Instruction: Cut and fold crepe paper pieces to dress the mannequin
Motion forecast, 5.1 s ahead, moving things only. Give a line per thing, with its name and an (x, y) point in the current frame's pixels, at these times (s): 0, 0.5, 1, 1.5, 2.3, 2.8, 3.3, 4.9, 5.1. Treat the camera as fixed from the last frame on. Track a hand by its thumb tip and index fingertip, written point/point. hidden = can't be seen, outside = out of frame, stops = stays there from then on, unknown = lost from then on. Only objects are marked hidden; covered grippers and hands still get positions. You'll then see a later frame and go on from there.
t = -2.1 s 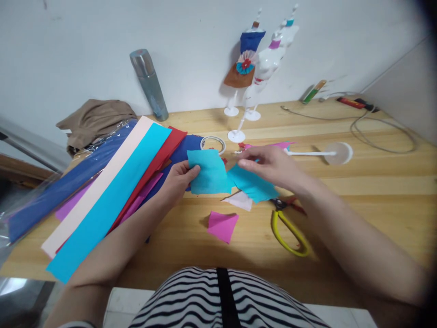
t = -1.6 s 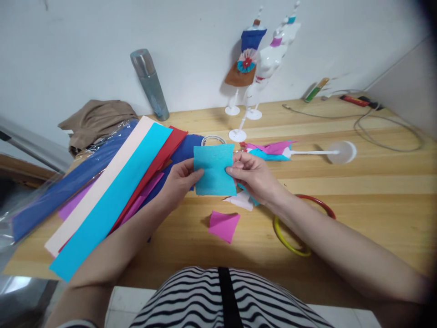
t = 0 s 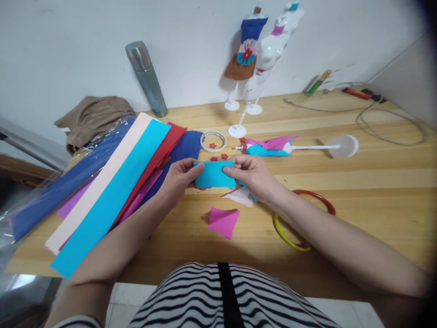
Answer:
turquoise crepe paper piece: (215, 175) (212, 181) (187, 193) (164, 201) (166, 180) (143, 175) (120, 170) stops
turquoise crepe paper square: (251, 190) (251, 190) (250, 181) (249, 170) (266, 177) (263, 182) (256, 193) (219, 190) (213, 179)
left hand: (214, 167)/(203, 171) (212, 182)/(204, 181) (186, 191)/(174, 193) (159, 192)/(156, 190) (146, 162)/(151, 168) unknown
right hand: (217, 169)/(230, 176) (253, 163)/(256, 166) unknown

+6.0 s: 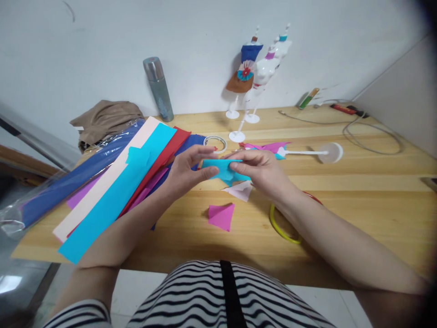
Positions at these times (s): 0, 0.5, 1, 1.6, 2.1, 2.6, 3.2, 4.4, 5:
turquoise crepe paper square: (221, 169) (216, 172) (216, 172) (216, 171) (223, 158) (212, 167) (214, 169) (218, 171) (217, 162)
left hand: (223, 169)/(211, 156) (217, 161)/(201, 170) (212, 149)/(205, 163) (215, 159)/(201, 169) (200, 140)/(200, 159) (207, 158)/(207, 164) (212, 162)/(211, 164) (216, 162)/(207, 168) (210, 155)/(205, 163)
right hand: (225, 165)/(227, 164) (221, 163)/(231, 172) (219, 165)/(234, 174) (220, 163)/(230, 169) (232, 160)/(239, 168) (218, 178)/(221, 178) (225, 165)/(221, 152) (219, 169)/(225, 173) (218, 176)/(220, 167)

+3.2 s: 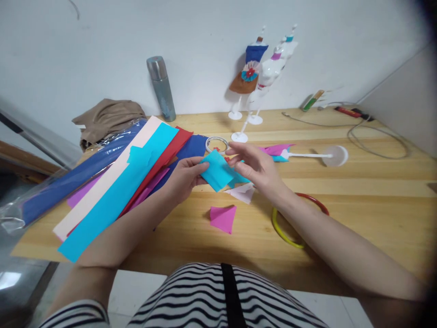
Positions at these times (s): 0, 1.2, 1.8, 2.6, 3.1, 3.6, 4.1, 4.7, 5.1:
turquoise crepe paper square: (217, 170) (221, 173) (220, 163) (222, 163) (219, 162) (220, 162) (220, 162) (223, 173) (223, 174)
left hand: (215, 163)/(213, 166) (219, 163)/(210, 170) (214, 156)/(207, 164) (225, 170)/(216, 169) (222, 164)/(211, 171) (217, 161)/(208, 170) (219, 163)/(211, 172) (221, 168)/(211, 173) (223, 171)/(216, 175)
right hand: (228, 167)/(224, 153) (222, 171)/(227, 174) (221, 178)/(222, 168) (223, 168)/(232, 173) (223, 167)/(232, 172) (237, 158)/(224, 160) (222, 170)/(233, 173) (233, 159)/(229, 176) (220, 172)/(227, 176)

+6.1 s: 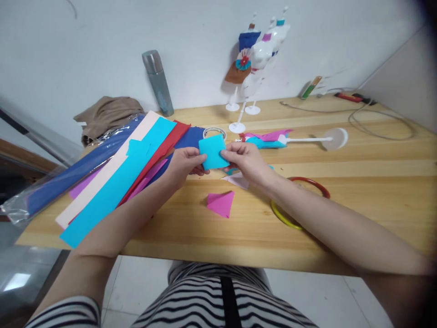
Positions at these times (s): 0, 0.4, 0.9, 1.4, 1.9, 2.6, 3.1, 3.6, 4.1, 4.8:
turquoise crepe paper square: (214, 152) (214, 156) (207, 170) (220, 179) (212, 171) (212, 177) (216, 173) (216, 175) (219, 185) (221, 186)
left hand: (213, 157)/(205, 162) (213, 161)/(200, 165) (206, 169)/(197, 174) (214, 178)/(208, 184) (209, 176)/(201, 183) (212, 181)/(207, 184) (210, 179)/(211, 183) (221, 191)/(212, 177) (214, 179)/(210, 185) (211, 179)/(214, 188)
right hand: (215, 153)/(223, 158) (215, 155)/(224, 156) (207, 168)/(219, 168) (221, 175)/(230, 173) (226, 184)/(219, 166) (223, 186)/(228, 193) (222, 179)/(230, 180) (222, 180)/(230, 181) (233, 178)/(227, 166) (218, 183)/(227, 180)

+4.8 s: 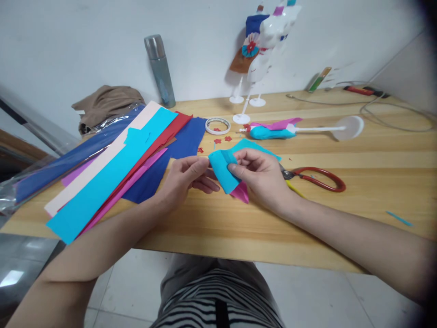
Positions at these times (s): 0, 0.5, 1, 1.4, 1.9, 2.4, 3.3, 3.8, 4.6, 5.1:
turquoise crepe paper square: (225, 169) (221, 172) (220, 172) (220, 171) (220, 169) (213, 158) (218, 162) (215, 166) (216, 173) (224, 189)
left hand: (214, 158)/(216, 174) (220, 163)/(211, 175) (234, 184)/(221, 178) (217, 162)/(212, 169) (217, 162)/(210, 169) (210, 157)/(202, 166) (219, 167)/(208, 154) (218, 166)/(205, 172) (216, 159)/(212, 173) (225, 179)/(214, 194)
right hand: (222, 167)/(231, 165) (221, 170)/(230, 166) (221, 167)/(231, 165) (221, 167)/(230, 165) (225, 164)/(232, 163) (227, 175)/(227, 163) (225, 166)/(233, 171) (231, 157)/(232, 165) (221, 165)/(233, 169) (216, 180)/(227, 180)

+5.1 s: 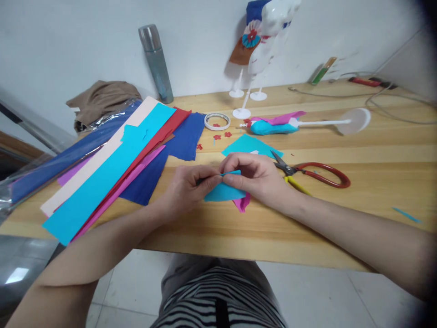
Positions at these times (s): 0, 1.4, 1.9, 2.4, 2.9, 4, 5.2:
turquoise crepe paper square: (223, 187) (220, 164) (216, 165) (212, 164) (213, 165) (216, 166) (216, 170)
left hand: (225, 177)/(213, 193) (208, 150)/(199, 166) (204, 145)/(220, 170) (207, 163)/(210, 165) (217, 172)/(222, 170) (224, 167)/(223, 173) (219, 165)/(212, 172)
right hand: (215, 178)/(226, 178) (224, 157)/(238, 163) (233, 169)/(223, 173) (221, 182)/(216, 182) (218, 169)/(223, 175) (217, 165)/(230, 170) (214, 169)/(230, 172)

